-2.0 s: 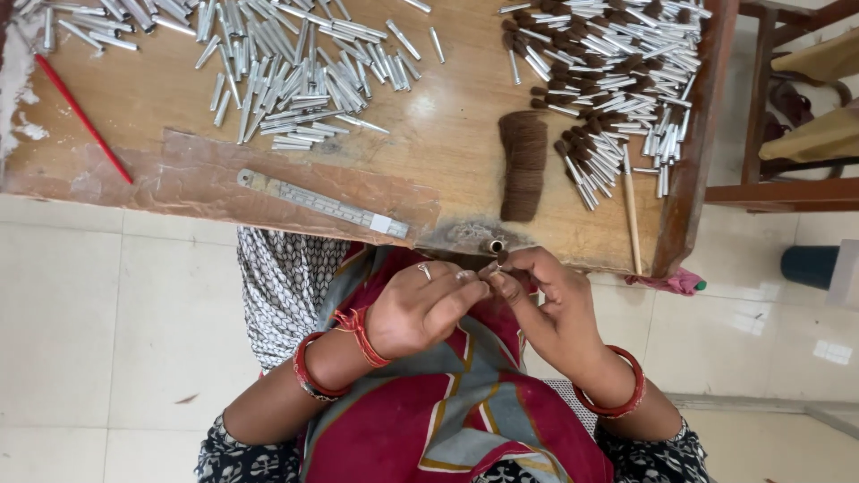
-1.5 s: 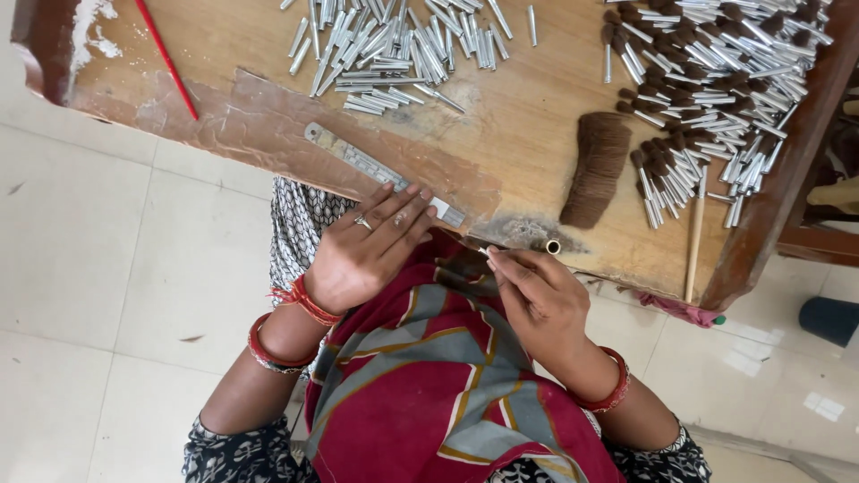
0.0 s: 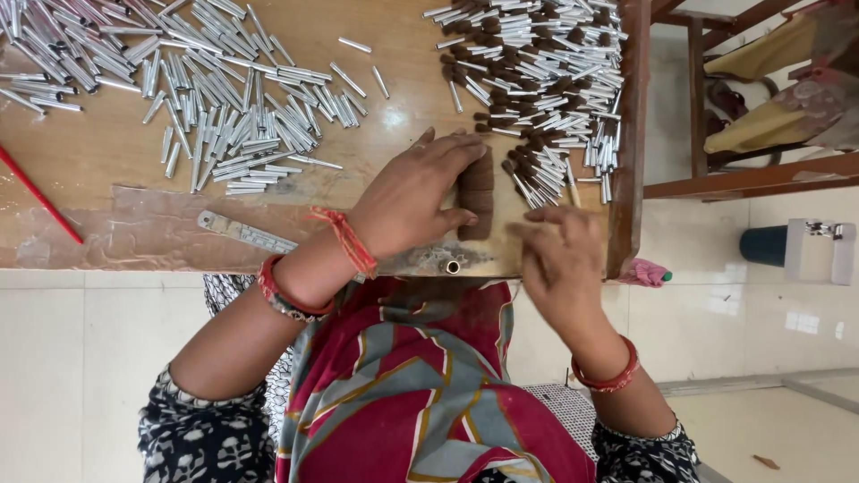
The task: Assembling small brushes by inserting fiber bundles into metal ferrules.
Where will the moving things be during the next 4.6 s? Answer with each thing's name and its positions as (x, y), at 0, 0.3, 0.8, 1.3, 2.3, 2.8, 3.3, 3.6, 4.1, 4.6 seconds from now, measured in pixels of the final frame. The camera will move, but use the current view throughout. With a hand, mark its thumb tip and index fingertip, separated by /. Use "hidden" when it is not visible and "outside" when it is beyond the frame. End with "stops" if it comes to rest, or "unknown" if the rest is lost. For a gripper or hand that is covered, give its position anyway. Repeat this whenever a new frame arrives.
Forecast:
small tuft of brown fibers: hidden hidden hidden (486, 244) (465, 278) (468, 296) (440, 288) (464, 259) (468, 261) (465, 268)
left hand: (467, 220)/(480, 148) (469, 221)/(487, 164) (475, 230)/(489, 132) (472, 233)/(485, 137) (440, 290)/(437, 272) (454, 297)/(455, 294) (439, 294)/(437, 288) (453, 269)/(458, 247) (451, 271)/(463, 250) (453, 285)/(448, 221)
right hand: (532, 246)/(512, 226) (513, 261)/(487, 239) (492, 260)/(485, 239) (487, 255)/(486, 249) (479, 287)/(475, 274) (467, 313)/(472, 283) (495, 292)/(490, 282) (487, 266)/(486, 256) (474, 277)/(474, 248) (475, 289)/(480, 253)

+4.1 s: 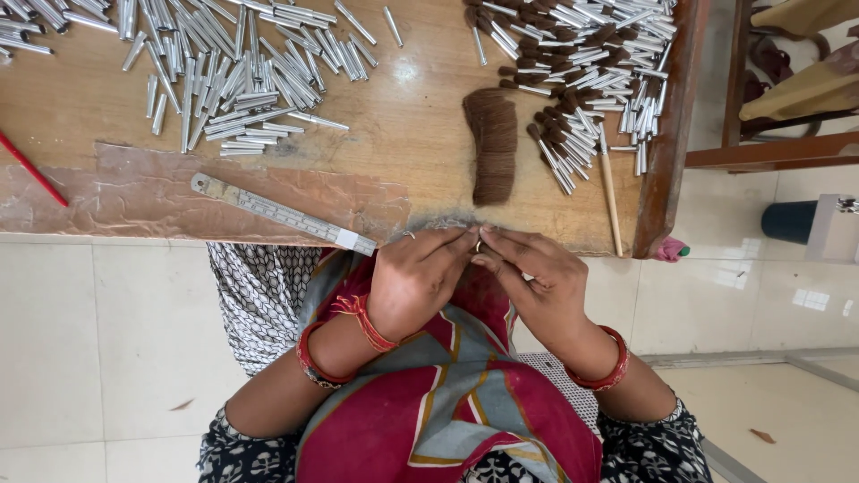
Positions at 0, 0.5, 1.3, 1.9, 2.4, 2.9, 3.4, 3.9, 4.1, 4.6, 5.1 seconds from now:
small brass shaping cup: (479, 247) (475, 254) (473, 242) (470, 244) (470, 241) (462, 240) (461, 232) stops
small tuft of brown fibers: (479, 243) (477, 251) (472, 237) (470, 240) (472, 238) (462, 236) (469, 251) (471, 268) (478, 263) (472, 283) (467, 281)
left hand: (461, 253)/(475, 231) (463, 268)/(460, 200) (468, 262)/(456, 234) (473, 261)/(460, 232) (453, 253)/(453, 236) (455, 254)/(451, 241) (456, 261)/(473, 264) (463, 272)/(469, 275) (450, 265)/(456, 268) (463, 283)/(465, 283) (413, 268)/(417, 259)
right hand: (485, 260)/(486, 230) (485, 273)/(493, 235) (481, 252)/(478, 224) (482, 255)/(475, 227) (471, 262)/(470, 228) (466, 247)/(463, 226) (489, 261)/(485, 252) (487, 276)/(482, 263) (517, 264)/(511, 253) (479, 294)/(476, 265) (489, 285)/(475, 273)

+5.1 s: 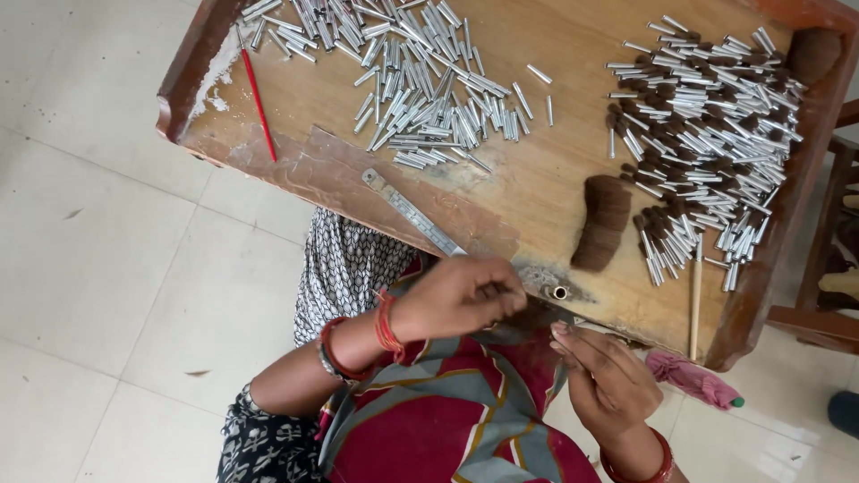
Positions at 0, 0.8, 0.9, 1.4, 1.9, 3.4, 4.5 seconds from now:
small tuft of brown fibers: (554, 333) (568, 334) (568, 335) (570, 340) (569, 327) (576, 334) (565, 312)
silver metal ferrule: hidden (544, 304) (552, 316) (562, 333) (555, 321) (561, 326) (550, 297)
left hand: (512, 304)/(517, 298) (542, 312)/(559, 297) (544, 310)/(548, 296) (552, 319)/(551, 316) (542, 309)/(542, 302) (546, 319)/(546, 309) (547, 305)/(554, 291)
right hand: (570, 344)/(567, 327) (579, 343)/(584, 330) (580, 346)/(586, 334) (572, 343)/(582, 333) (571, 337)/(577, 319) (577, 345)/(587, 321) (639, 308)/(666, 289)

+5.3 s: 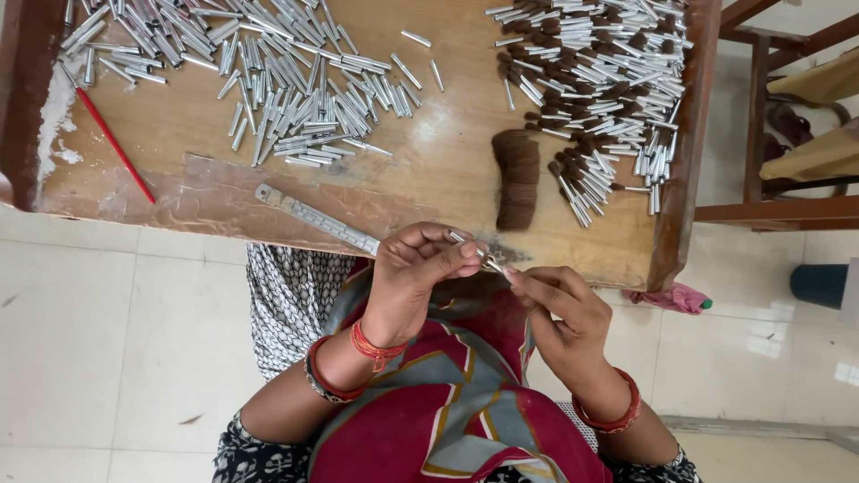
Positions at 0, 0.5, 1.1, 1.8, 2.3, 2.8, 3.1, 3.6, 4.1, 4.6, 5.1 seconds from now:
wooden poking stick: (544, 297) (542, 298) (621, 216) stops
small tuft of brown fibers: hidden hidden (494, 270) (498, 281) (494, 280) (453, 294) (406, 266) (398, 263) (475, 240) hidden hidden
silver metal ferrule: (475, 252) (480, 257) (492, 271) (524, 280) (521, 279) (463, 283) (421, 273) (413, 271) (494, 251) hidden hidden
left hand: (461, 248)/(464, 239) (470, 260)/(468, 250) (489, 283)/(490, 266) (496, 297)/(495, 280) (492, 299)/(490, 282) (441, 323)/(444, 316) (370, 275)/(363, 256) (359, 275)/(361, 248) (396, 266)/(386, 248) (511, 218)/(529, 160) (511, 232)/(536, 162)
right hand: (525, 294)/(513, 270) (520, 294)/(512, 271) (549, 259)/(552, 242) (510, 282)/(511, 274) (503, 285)/(504, 274) (468, 294)/(468, 286) (430, 285)/(422, 267) (424, 283)/(411, 266) (498, 268)/(495, 245) (554, 270)/(531, 250) (545, 274)/(521, 257)

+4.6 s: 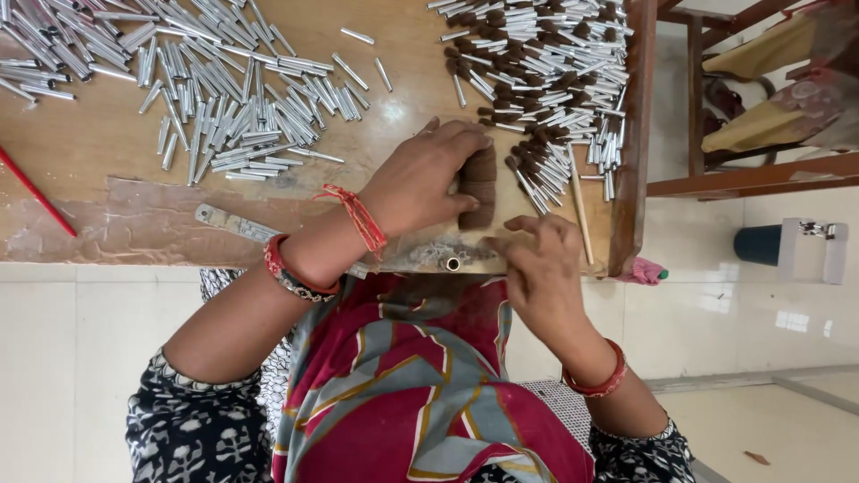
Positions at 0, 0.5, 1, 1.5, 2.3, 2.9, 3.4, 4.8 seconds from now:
small tuft of brown fibers: hidden hidden hidden (481, 251) (469, 271) (466, 295) (462, 299) (464, 269)
left hand: (470, 205)/(482, 143) (472, 219)/(489, 145) (471, 229)/(491, 138) (474, 221)/(494, 135) (417, 261)/(408, 242) (451, 295)/(455, 294) (454, 297)/(455, 300) (451, 286)/(443, 215)
right hand: (518, 253)/(493, 236) (511, 258)/(484, 244) (490, 256)/(482, 240) (493, 266)/(483, 253) (480, 280)/(474, 266) (473, 301)/(468, 288) (476, 300)/(472, 290) (467, 284)/(483, 244)

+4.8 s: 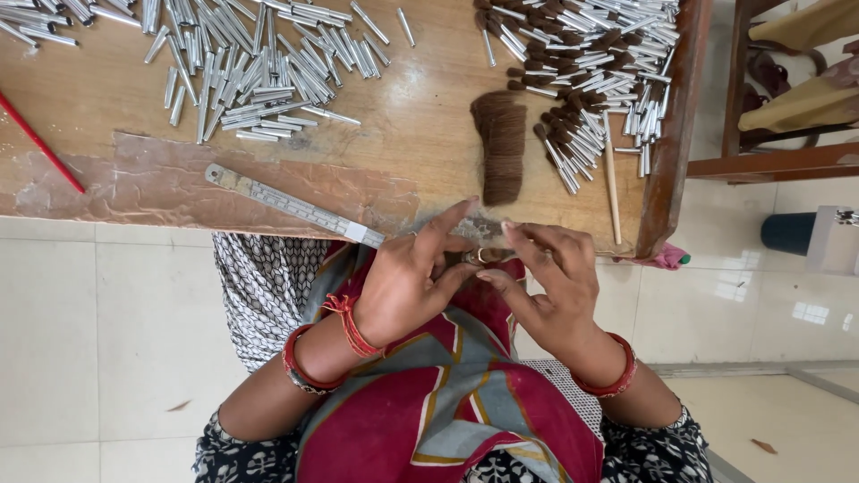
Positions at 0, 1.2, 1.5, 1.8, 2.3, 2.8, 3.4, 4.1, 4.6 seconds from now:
small brass shaping cup: (483, 255) (481, 239) stops
small tuft of brown fibers: (486, 254) (482, 239) (483, 235) (477, 233) (489, 255) (488, 281) (477, 287) (476, 284) (472, 280)
left hand: (470, 270)/(468, 196) (476, 254)/(468, 233) (469, 248)/(467, 228) (465, 249)/(464, 232) (479, 281)/(479, 262) (480, 283)/(487, 286) (476, 290)/(473, 289) (311, 178)/(309, 176) (319, 182)/(322, 159)
right hand: (487, 269)/(508, 229) (488, 252)/(484, 224) (489, 261)/(486, 217) (480, 245)/(478, 222) (510, 262)/(506, 255) (506, 286)/(503, 275) (485, 305)/(486, 269) (495, 284)/(488, 273) (501, 283)/(488, 268)

